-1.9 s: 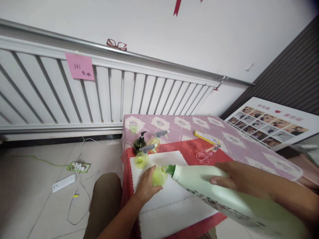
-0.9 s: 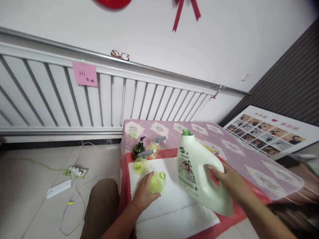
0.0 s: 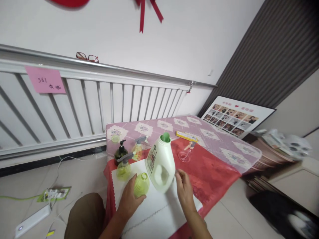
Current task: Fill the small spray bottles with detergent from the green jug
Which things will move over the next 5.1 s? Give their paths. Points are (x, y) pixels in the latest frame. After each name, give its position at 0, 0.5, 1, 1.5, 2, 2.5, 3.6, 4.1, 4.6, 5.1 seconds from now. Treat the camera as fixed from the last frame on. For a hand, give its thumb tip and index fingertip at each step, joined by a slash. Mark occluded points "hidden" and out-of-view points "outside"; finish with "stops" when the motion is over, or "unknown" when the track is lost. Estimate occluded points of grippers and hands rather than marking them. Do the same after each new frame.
grey spray head with mint trigger: hidden (178, 175) (195, 172) (193, 172) (163, 168) (154, 180) (151, 179) (151, 181) stops
left hand: (141, 194)/(135, 175) (142, 195)/(135, 174) (143, 195)/(136, 175) (143, 198)/(136, 176) (143, 199)/(138, 177) (143, 201)/(139, 178) (146, 204)/(141, 178) stops
right hand: (177, 173)/(176, 170) (178, 178)/(179, 177) (191, 176)/(188, 178) (176, 168)/(176, 162) (152, 169)/(154, 160) (146, 182)/(147, 173) (144, 182)/(145, 173) (144, 183)/(144, 173) stops

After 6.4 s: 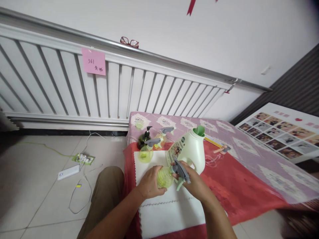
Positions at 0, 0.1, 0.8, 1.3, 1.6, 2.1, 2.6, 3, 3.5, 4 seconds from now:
grey spray head with mint trigger: (181, 173) (181, 173) (183, 173) (178, 172) (174, 170) stops
right hand: (173, 174)/(170, 165) (173, 174)/(170, 165) (174, 175)/(170, 166) (172, 175)/(171, 170) (170, 171)/(173, 170) (170, 172)/(170, 166) (170, 171)/(171, 167) (170, 171)/(172, 168) (169, 171)/(170, 168) (163, 180)/(173, 169)

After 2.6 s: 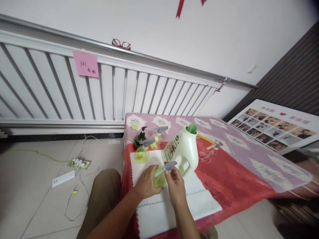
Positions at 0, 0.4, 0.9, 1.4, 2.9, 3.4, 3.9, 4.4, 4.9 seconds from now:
ribbed yellow spray bottle: (159, 178) (160, 178) (160, 179) (160, 178) hidden (225, 170) stops
grey spray head with mint trigger: (168, 167) (169, 167) (169, 167) (169, 166) hidden (240, 161) stops
right hand: (166, 169)/(166, 166) (165, 169)/(167, 166) (165, 169)/(166, 166) (159, 178)/(169, 167) unknown

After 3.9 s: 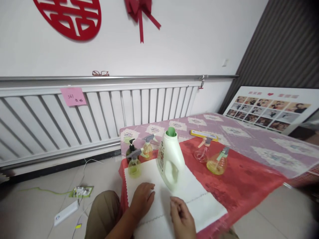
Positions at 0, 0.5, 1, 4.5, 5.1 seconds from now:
yellow-green spray bottle with grey head: (135, 167) (134, 166) (135, 163) (152, 189) (151, 189)
left hand: (151, 192)/(155, 187) (134, 178)/(131, 170) (137, 170)/(128, 159) (151, 195)/(148, 181) unknown
right hand: (172, 202)/(170, 199) (157, 211)/(155, 211) (157, 212)/(155, 211) (147, 185)/(150, 182) (147, 185)/(152, 183)

